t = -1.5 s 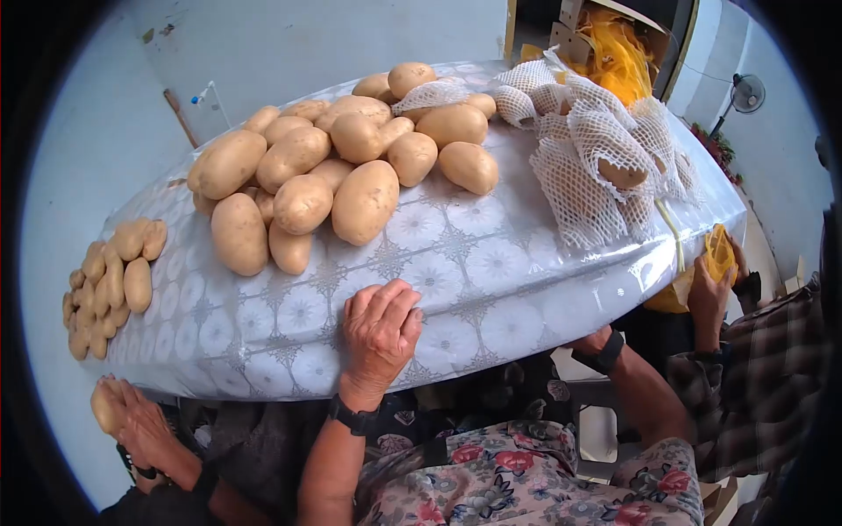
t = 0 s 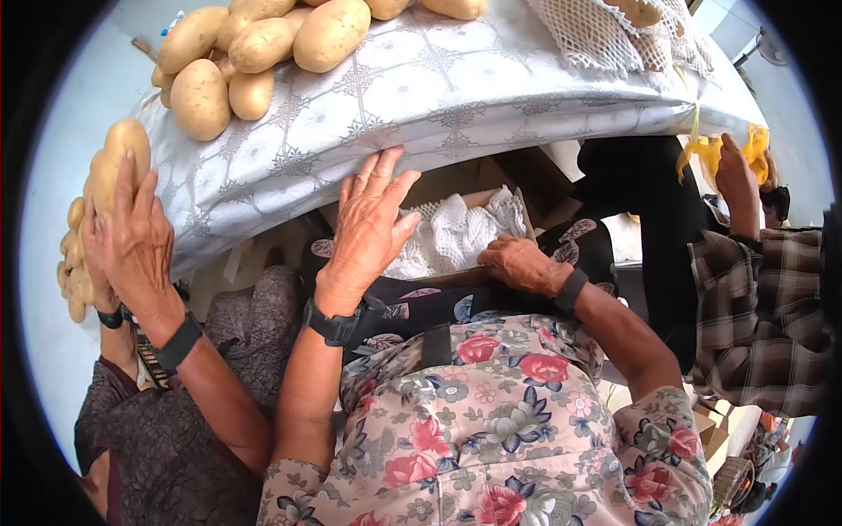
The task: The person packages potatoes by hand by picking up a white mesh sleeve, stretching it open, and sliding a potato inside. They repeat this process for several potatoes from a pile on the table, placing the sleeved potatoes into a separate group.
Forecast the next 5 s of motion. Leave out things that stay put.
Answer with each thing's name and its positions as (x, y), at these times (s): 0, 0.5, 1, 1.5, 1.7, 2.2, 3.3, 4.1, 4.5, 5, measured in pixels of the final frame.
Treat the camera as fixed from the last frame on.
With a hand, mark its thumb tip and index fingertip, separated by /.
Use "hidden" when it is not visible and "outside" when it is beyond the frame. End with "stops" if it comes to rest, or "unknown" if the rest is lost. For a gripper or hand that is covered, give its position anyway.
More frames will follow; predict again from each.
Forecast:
cardboard box of white mesh sleeves: (454, 237) (461, 236) hidden hidden hidden hidden (448, 223) (459, 235) (430, 228) (430, 228)
white mesh sleeve: hidden hidden hidden hidden hidden hidden hidden (478, 232) (484, 225) (316, 81)
left hand: (414, 217)/(414, 175) (421, 250)/(419, 240) (375, 251)/(383, 232) (360, 282)/(352, 264) (361, 278)/(353, 264) (397, 261)/(393, 246) (455, 239)/(452, 238) (439, 265)/(442, 251) (442, 241)/(438, 198) (263, 98)/(261, 77)
right hand: (493, 272)/(485, 263) (483, 229)/(474, 215) (538, 191)/(539, 182) (545, 228)/(548, 223) (520, 243)/(520, 236) (487, 276)/(483, 271) (515, 219)/(520, 201) (511, 241)/(497, 238) (509, 211)/(508, 190) outside/(366, 19)

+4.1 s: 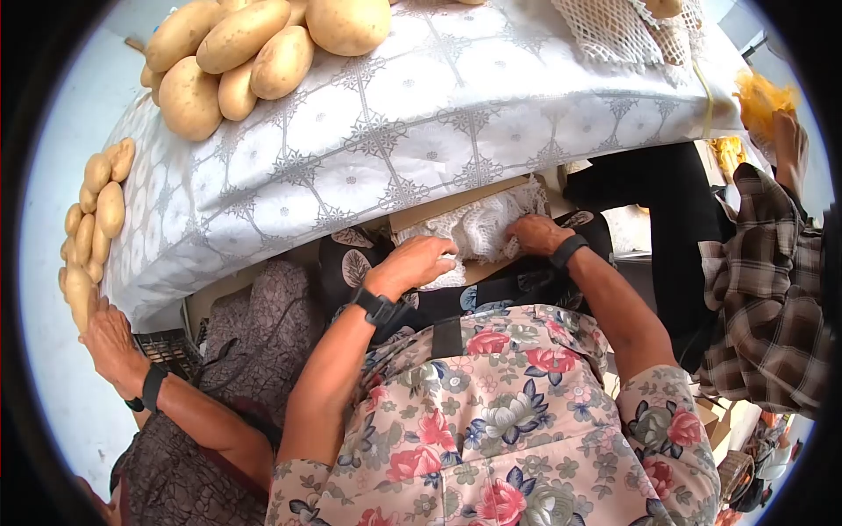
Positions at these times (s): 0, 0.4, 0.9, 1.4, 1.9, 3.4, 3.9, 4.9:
cardboard box of white mesh sleeves: (471, 234) (455, 225) stops
white mesh sleeve: (489, 230) (504, 226) (327, 64) (370, 40) (316, 53) outside outside outside
large oval potato: (349, 20) (349, 20) (349, 20) (349, 20) outside (481, 60) (467, 2) outside
left hand: (451, 266)/(454, 251) (460, 244)/(455, 195) (255, 84)/(253, 61) (334, 67)/(314, 43) (268, 60)/(273, 50) (367, 2)/outside (454, 71)/(460, 45) (443, 50)/outside
right hand: (525, 239)/(509, 236) (531, 210)/(529, 187) outside outside (325, 15)/outside (519, 31)/(481, 5) outside outside

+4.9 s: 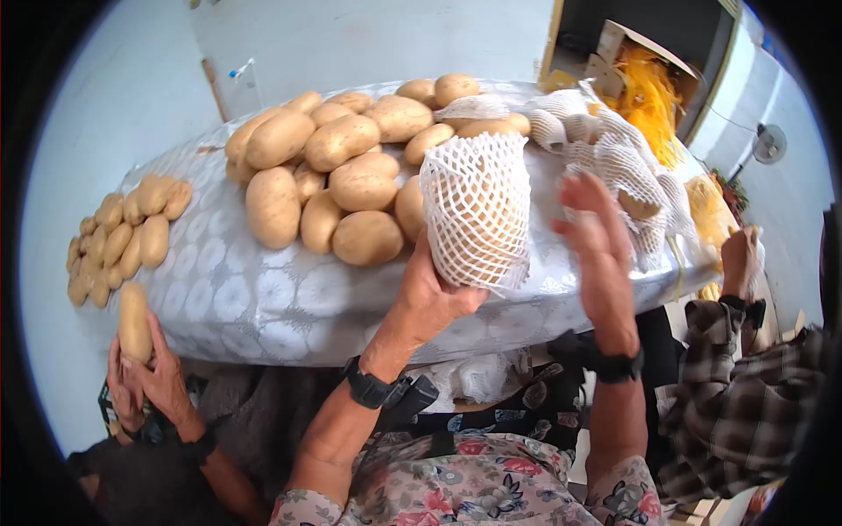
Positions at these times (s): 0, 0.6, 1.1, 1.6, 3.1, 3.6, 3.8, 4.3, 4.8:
white mesh sleeve: (476, 210) (520, 192) (546, 150) stops
large oval potato: (479, 224) (529, 196) (544, 157) hidden (546, 158) stops
white mesh sleeve: hidden hidden hidden (480, 379) (509, 337) (509, 306) (477, 317) (521, 320) (472, 309)
left hand: (489, 287)/(468, 224) (479, 285)/(479, 241) (480, 283)/(484, 262) (485, 278)/(488, 259) (482, 324)/(495, 304) (494, 332)/(489, 295) (463, 305)/(464, 296) (456, 290)/(444, 256) (435, 297)/(436, 289)
right hand: (563, 220)/(573, 179) (527, 214)/(542, 172) (543, 174)/(544, 140) (494, 386)/(495, 366) (573, 279)/(574, 270) (536, 267)/(533, 250) (561, 259)/(561, 223) (526, 284)/(530, 277) (469, 192)/(467, 162)

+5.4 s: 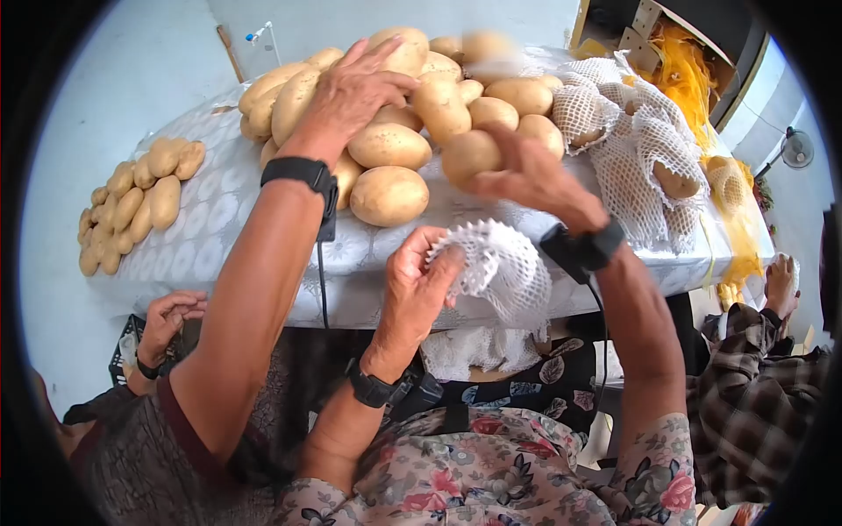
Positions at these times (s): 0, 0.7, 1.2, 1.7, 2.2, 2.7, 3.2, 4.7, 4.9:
white mesh sleeve: (493, 267) (513, 224) (508, 203) (516, 208) (486, 187) (481, 189) (473, 193) (460, 168) (456, 166)
plump oval potato: (472, 160) (565, 240) (538, 261) (552, 219) (479, 194) (475, 195) (470, 202) (468, 182) (466, 179)
left hand: (460, 247)/(456, 247) (462, 254)/(453, 247) (488, 252)/(496, 245) (512, 284)/(519, 276) (502, 253)/(506, 228) (487, 249)/(485, 232) (470, 242)/(470, 222) (475, 278)/(481, 249) (477, 278)/(483, 251)
right hand: (477, 182)/(481, 134) (571, 297)/(579, 166) (545, 299)/(556, 207) (535, 239)/(583, 180) (527, 214)/(534, 183) (510, 245)/(505, 233) (521, 223)/(517, 210) (463, 200)/(483, 139) (456, 200)/(480, 138)

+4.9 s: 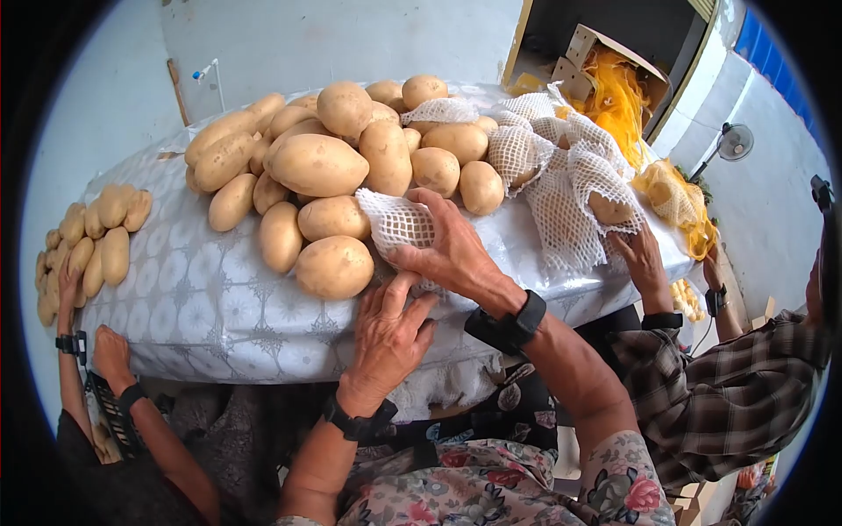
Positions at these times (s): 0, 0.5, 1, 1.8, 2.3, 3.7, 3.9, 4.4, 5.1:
white mesh sleeve: (400, 226) (547, 98) (555, 159) stops
plump oval potato: (408, 231) (550, 106) hidden hidden hidden (556, 162) stops
white mesh sleeve: hidden hidden hidden hidden (421, 382) (399, 286) (412, 287) (429, 271) (415, 280)
smooth oval potato: (334, 267) (334, 267) (334, 267) (387, 272) (386, 273) (346, 302) (352, 289) (342, 275) (328, 271)
left hand: (427, 326)/(430, 301) (429, 327)/(436, 297) (359, 308)/(354, 290) (405, 297)/(372, 248) (403, 297)/(370, 249) (318, 343)/(347, 274) (325, 316)/(350, 265) (322, 290)/(333, 254) (293, 285)/(324, 247)
right hand: (400, 255)/(420, 193) (549, 116)/(569, 86) (552, 166)/(557, 146) (436, 371)/(431, 368) (420, 362)/(415, 353) (429, 305)/(421, 291) (433, 300)/(430, 268) (484, 259)/(473, 250) (477, 295)/(479, 284)

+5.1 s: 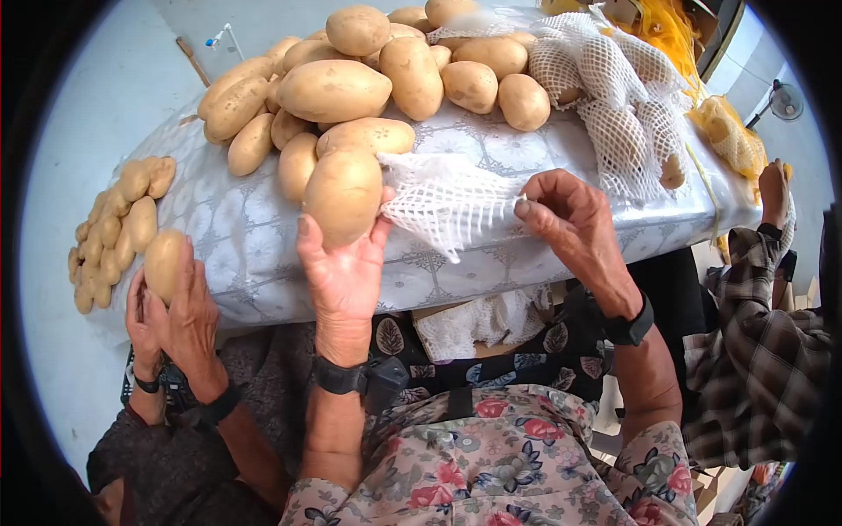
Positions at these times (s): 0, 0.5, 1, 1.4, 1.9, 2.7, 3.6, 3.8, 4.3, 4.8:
white mesh sleeve: (447, 201) (448, 202) (457, 184) (468, 177) (468, 180) (429, 211) (451, 177) (453, 178) (434, 185) (432, 179)
smooth oval potato: (343, 196) (346, 199) (462, 270) (442, 233) (434, 208) (413, 200) (452, 163) (458, 161) (437, 178) (430, 185)
left hand: (298, 214)/(340, 171) (319, 228)/(336, 177) (459, 316)/(426, 199) (476, 263)/(411, 193) (422, 226)/(411, 189) (371, 223)/(423, 207) (444, 260)/(443, 235) (419, 239)/(390, 202) (415, 199)/(370, 155) (451, 221)/(397, 149)
right hand: (521, 219)/(524, 205) (501, 190)/(497, 181) (485, 209)/(491, 209) (485, 256)/(490, 240) (467, 270)/(475, 248) (454, 297)/(450, 282) (473, 256)/(473, 230) (537, 176)/(548, 163) (439, 222)/(449, 142) (451, 239)/(438, 132)

